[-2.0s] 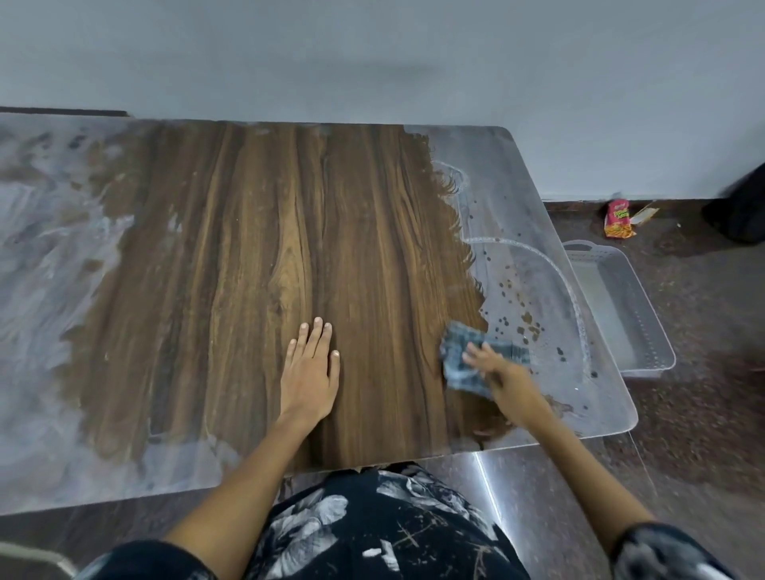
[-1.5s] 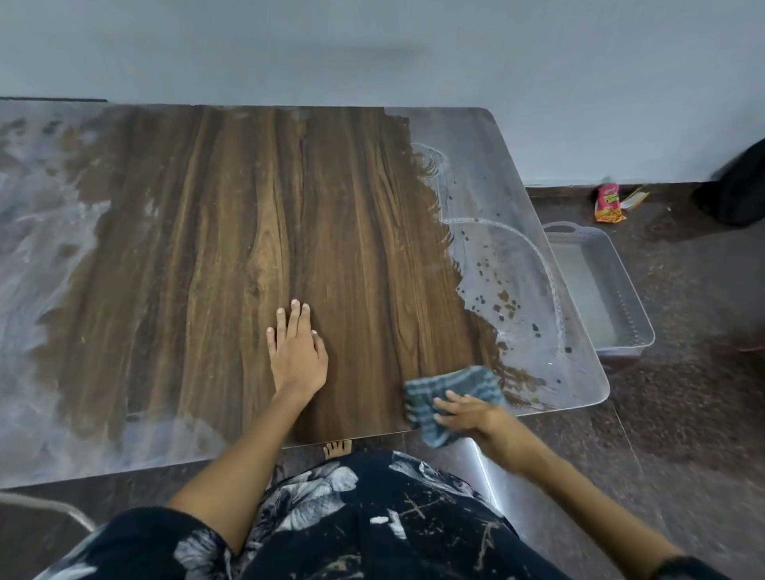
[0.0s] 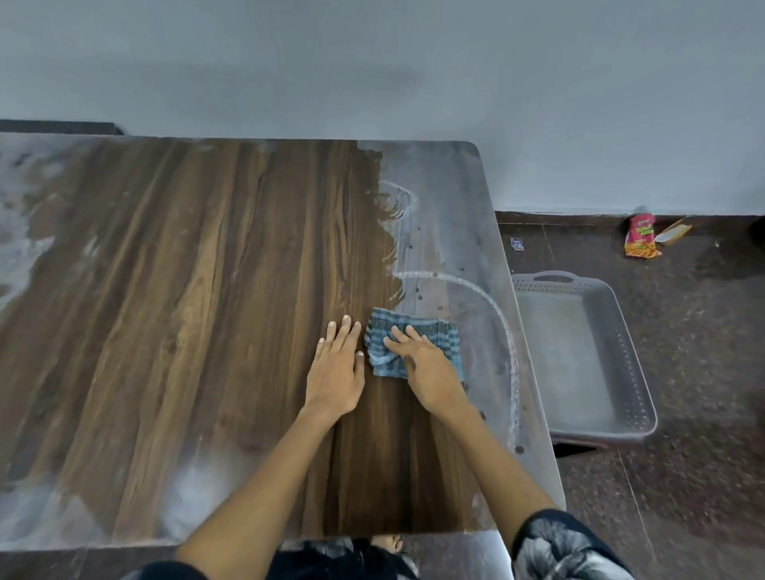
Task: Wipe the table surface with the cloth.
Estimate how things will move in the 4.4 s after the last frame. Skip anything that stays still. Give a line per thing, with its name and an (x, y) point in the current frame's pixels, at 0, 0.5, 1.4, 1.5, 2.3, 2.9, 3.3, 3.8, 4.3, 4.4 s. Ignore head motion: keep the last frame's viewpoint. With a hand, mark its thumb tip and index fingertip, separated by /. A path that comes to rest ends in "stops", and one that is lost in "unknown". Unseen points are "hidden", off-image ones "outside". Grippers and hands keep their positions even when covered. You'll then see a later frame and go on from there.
blue checked cloth: (412, 343) (408, 219) (397, 168) (393, 150) (369, 152) (386, 179) (425, 197) (418, 253) (395, 302) (415, 315)
left hand: (357, 346)/(353, 317) (359, 230)/(357, 209) (353, 187)/(351, 166) (352, 186)/(347, 162) (354, 178)/(338, 151) (352, 176)/(337, 153) (345, 208)/(333, 180) (343, 238)/(341, 220) (339, 280)/(336, 262) (338, 288)/(336, 271)
right hand: (409, 350)/(388, 330) (405, 225)/(389, 212) (391, 174)/(387, 159) (384, 155)/(384, 138) (363, 159)/(350, 142) (380, 189)/(365, 171) (415, 203)/(412, 178) (420, 264)/(403, 232) (395, 319)/(366, 283) (422, 333)/(395, 293)

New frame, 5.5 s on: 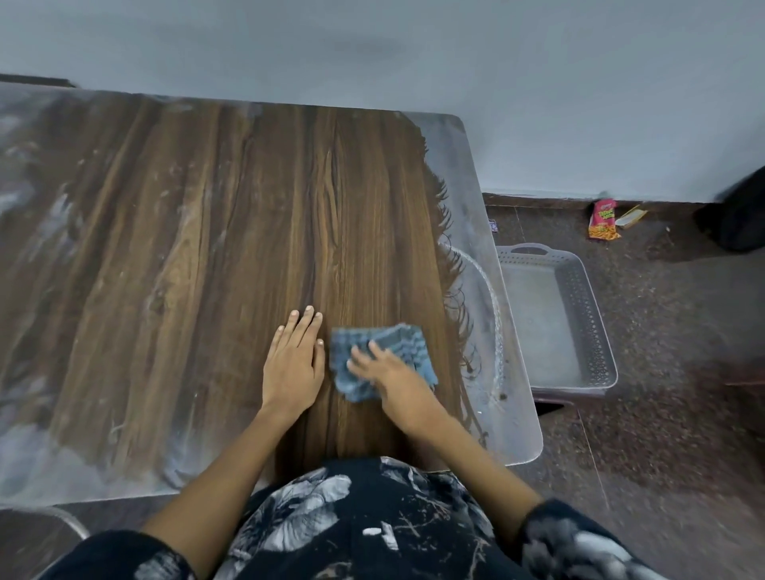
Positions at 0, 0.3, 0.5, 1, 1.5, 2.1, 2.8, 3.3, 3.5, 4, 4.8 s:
blue checked cloth: (382, 359) (467, 356) (430, 337) (525, 398) (499, 433) (472, 257) (446, 124) (449, 135) (436, 117) (448, 122) (416, 128)
left hand: (319, 340)/(315, 314) (323, 346)/(318, 318) (341, 362)/(340, 334) (385, 400)/(389, 371) (394, 360)/(391, 333) (390, 260)/(382, 236) (400, 153)/(389, 133) (396, 153)/(389, 135) (394, 152)/(386, 133) (388, 152)/(379, 126) (386, 152)/(380, 133)
right hand: (385, 380)/(349, 353) (468, 376)/(443, 345) (424, 346)/(401, 320) (527, 413)/(504, 388) (497, 456)/(467, 434) (464, 266)/(449, 251) (435, 126)/(426, 117) (440, 138)/(434, 129) (420, 116)/(418, 100) (435, 125)/(436, 106) (406, 140)/(401, 114)

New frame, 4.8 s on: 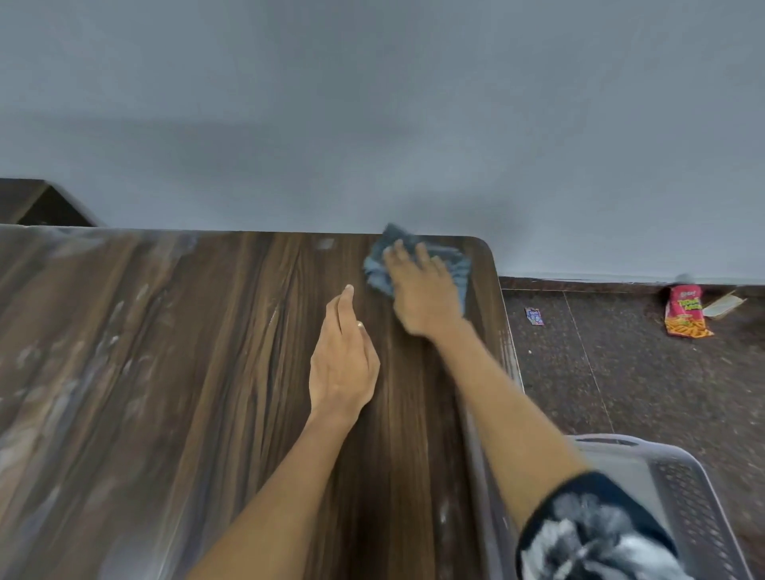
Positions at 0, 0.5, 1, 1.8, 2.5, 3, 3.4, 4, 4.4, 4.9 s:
blue checked cloth: (416, 265) (458, 306) (498, 369) (430, 435) outside (455, 578) outside outside outside outside
left hand: (358, 323)/(350, 289) (356, 362)/(353, 324) (350, 410)/(343, 366) (325, 557)/(327, 499) outside/(307, 565) outside/(301, 579) outside outside outside outside
right hand: (399, 284)/(394, 245) (430, 321)/(435, 272) (463, 373)/(474, 331) (406, 461)/(401, 401) outside outside/(423, 539) outside outside outside outside

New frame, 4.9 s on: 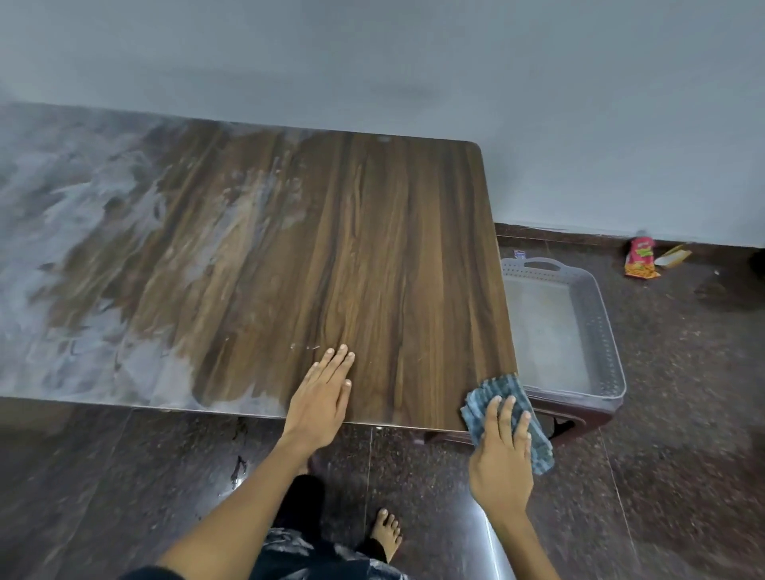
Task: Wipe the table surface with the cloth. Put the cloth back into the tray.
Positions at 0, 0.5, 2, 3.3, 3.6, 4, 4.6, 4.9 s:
blue checked cloth: (507, 421) (323, 407) (152, 174) outside outside outside outside outside
left hand: (347, 378)/(348, 349) (225, 367)/(235, 344) (133, 163)/(142, 163) outside outside outside outside outside
right hand: (483, 439)/(502, 394) (276, 461)/(303, 405) (159, 147)/(178, 151) outside outside outside outside outside

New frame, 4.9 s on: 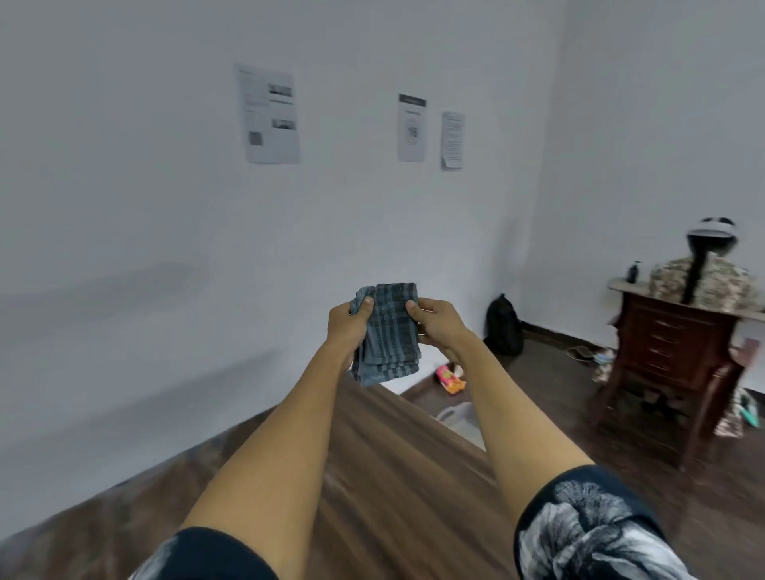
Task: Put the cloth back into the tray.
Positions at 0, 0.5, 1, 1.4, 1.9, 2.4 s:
blue checked cloth: (386, 332) (541, 379) (530, 412) (508, 453) (495, 466) (498, 451)
left hand: (370, 296)/(379, 307) (527, 349)/(531, 358) (512, 393)/(516, 403) (492, 441)/(484, 453) (482, 458)/(474, 463) (480, 446)/(469, 442)
right hand: (405, 302)/(398, 306) (556, 354)/(547, 356) (530, 389)/(528, 394) (507, 432)/(507, 432) (500, 456)/(496, 450) (508, 441)/(502, 434)

